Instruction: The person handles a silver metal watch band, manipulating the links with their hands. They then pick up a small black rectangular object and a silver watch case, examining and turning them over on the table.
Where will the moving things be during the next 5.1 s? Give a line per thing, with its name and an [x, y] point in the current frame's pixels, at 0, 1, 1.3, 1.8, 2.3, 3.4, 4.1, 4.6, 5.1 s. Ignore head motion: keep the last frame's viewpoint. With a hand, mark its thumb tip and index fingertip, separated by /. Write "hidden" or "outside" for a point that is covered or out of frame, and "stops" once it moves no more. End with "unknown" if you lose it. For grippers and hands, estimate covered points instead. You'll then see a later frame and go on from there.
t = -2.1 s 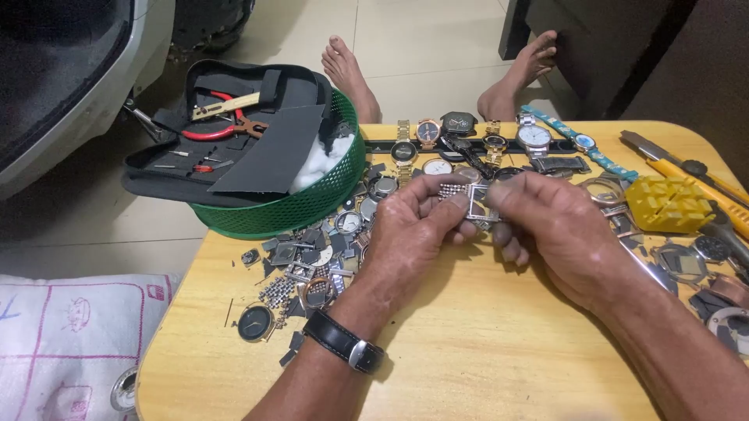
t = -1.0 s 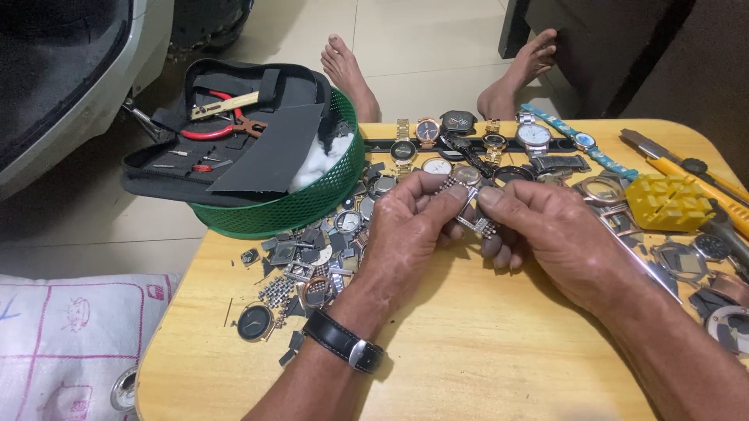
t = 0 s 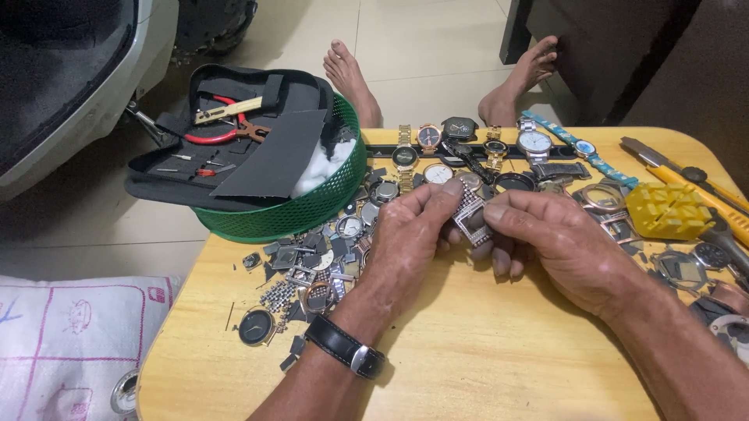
silver rectangular watch case with metal link band: [472, 218] [474, 216] [485, 227] [489, 225] [475, 218] [472, 204] [468, 216] [478, 213] [478, 207]
left hand: [454, 194]/[465, 209] [465, 202]/[468, 211] [474, 206]/[480, 222] [485, 226]/[482, 201] [467, 210]/[470, 186] [477, 223]/[476, 197] [488, 228]/[482, 204] [489, 236]/[481, 200] [482, 224]/[476, 189]
right hand: [497, 215]/[484, 226] [494, 209]/[491, 221] [497, 194]/[484, 224] [504, 189]/[498, 210] [495, 206]/[485, 203] [498, 206]/[491, 194] [497, 193]/[499, 205] [505, 185]/[502, 209] [505, 192]/[500, 205]

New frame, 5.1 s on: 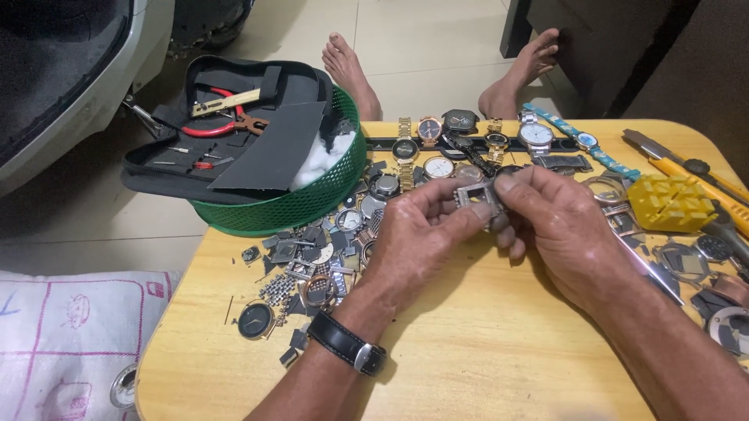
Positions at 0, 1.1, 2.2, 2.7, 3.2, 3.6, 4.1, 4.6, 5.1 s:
silver rectangular watch case with metal link band: [479, 200] [477, 204] [476, 205] [496, 195] [479, 206] [460, 202] [467, 202] stops
left hand: [483, 217]/[477, 182] [480, 215]/[474, 183] [463, 212]/[472, 204] [471, 216]/[476, 184] [508, 220]/[476, 206] [466, 207]/[466, 193] [462, 204]/[470, 196] [467, 209]/[478, 196] [467, 210]/[477, 202]
right hand: [506, 186]/[501, 198] [505, 189]/[501, 203] [510, 195]/[488, 182] [513, 202]/[505, 168] [499, 214]/[491, 182] [489, 211]/[487, 181] [495, 196]/[491, 207] [495, 198]/[497, 199] [496, 199]/[484, 186]

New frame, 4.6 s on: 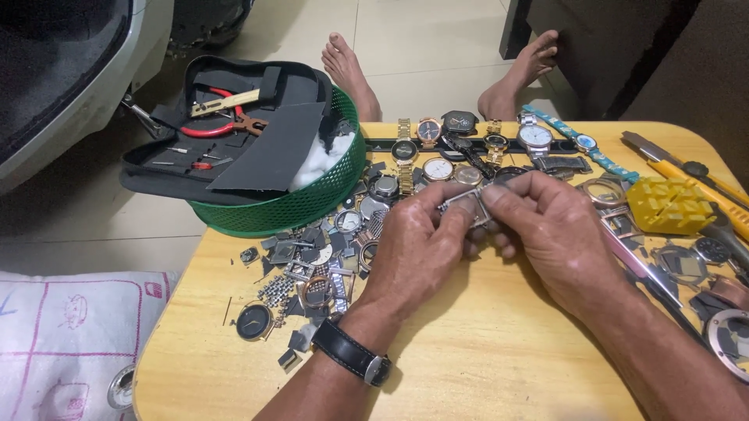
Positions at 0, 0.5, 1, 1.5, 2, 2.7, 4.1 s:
silver rectangular watch case with metal link band: [467, 207] [470, 206] [472, 207] [480, 220] [479, 210] [485, 202] [472, 212]
left hand: [467, 209]/[478, 196] [467, 211]/[477, 202] [469, 209]/[477, 207] [473, 216]/[481, 215] [468, 208]/[468, 192] [473, 204]/[478, 207] [458, 203]/[473, 210]
right hand: [495, 198]/[497, 199] [496, 199]/[484, 187] [495, 200]/[486, 199] [496, 194]/[494, 202] [501, 197]/[489, 202] [506, 185]/[496, 193] [490, 201]/[480, 195]

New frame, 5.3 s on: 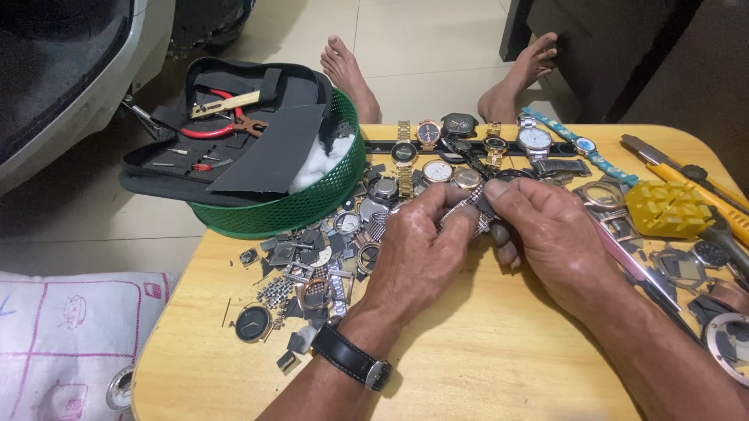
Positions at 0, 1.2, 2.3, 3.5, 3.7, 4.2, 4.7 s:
silver rectangular watch case with metal link band: [472, 209] [477, 223] [474, 221] [485, 232] [490, 230] stops
left hand: [468, 212]/[476, 216] [476, 220]/[485, 206] [466, 223]/[471, 195] [472, 219]/[485, 221] [474, 224]/[487, 223] stops
right hand: [498, 191]/[495, 214] [490, 202]/[486, 212] [491, 211]/[480, 213] [492, 204]/[493, 197] [498, 188]/[499, 203] [496, 192]/[501, 196] [495, 191]/[496, 203]

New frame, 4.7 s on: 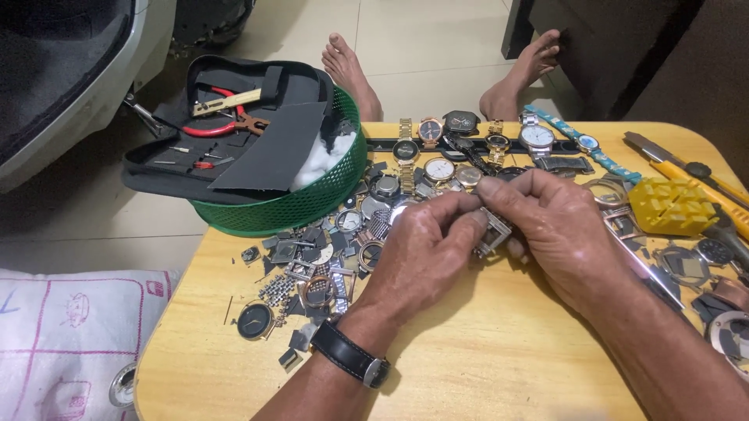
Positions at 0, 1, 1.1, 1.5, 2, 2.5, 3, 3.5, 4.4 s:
silver rectangular watch case with metal link band: [491, 230] [490, 226] [490, 225] [487, 221] [484, 210] [480, 214] [477, 210] [482, 201] [480, 213]
left hand: [479, 223]/[493, 221] [476, 214]/[489, 216] [476, 214]/[488, 215] [481, 220]/[487, 195] [472, 212]/[477, 207] [473, 214]/[476, 213] [471, 202]/[478, 189] [466, 210]/[475, 185] [461, 208]/[478, 209]
right hand: [496, 188]/[497, 199] [495, 188]/[495, 216] [496, 189]/[496, 215] [497, 192]/[495, 207] [499, 198]/[485, 195] [497, 194]/[495, 174] [494, 195]/[489, 203] [504, 199]/[499, 189] [499, 207]/[486, 178]

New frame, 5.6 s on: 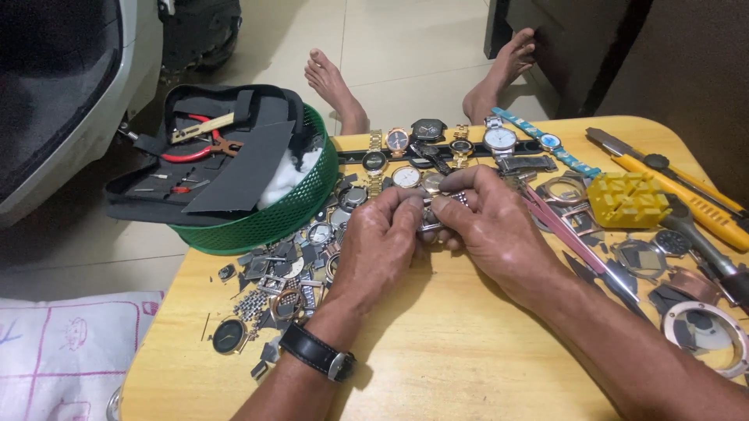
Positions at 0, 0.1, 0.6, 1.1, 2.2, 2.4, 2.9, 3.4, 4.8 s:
silver rectangular watch case with metal link band: [435, 213] [435, 217] [434, 211] [434, 209] [436, 199] [438, 195] [440, 194] [444, 200] [444, 209]
left hand: [413, 205]/[433, 205] [416, 206]/[436, 208] [410, 200]/[432, 204] [409, 197]/[430, 200] [436, 202]/[437, 189] [429, 202]/[427, 189] [435, 202]/[427, 196] [448, 214]/[441, 213] [445, 219]/[438, 185]
right hand: [430, 204]/[440, 189] [441, 194]/[449, 182] [441, 199]/[448, 176] [448, 186]/[454, 171] [457, 191]/[443, 174] [451, 202]/[448, 159] [455, 195]/[448, 167] [463, 188]/[458, 170] [459, 193]/[455, 165]

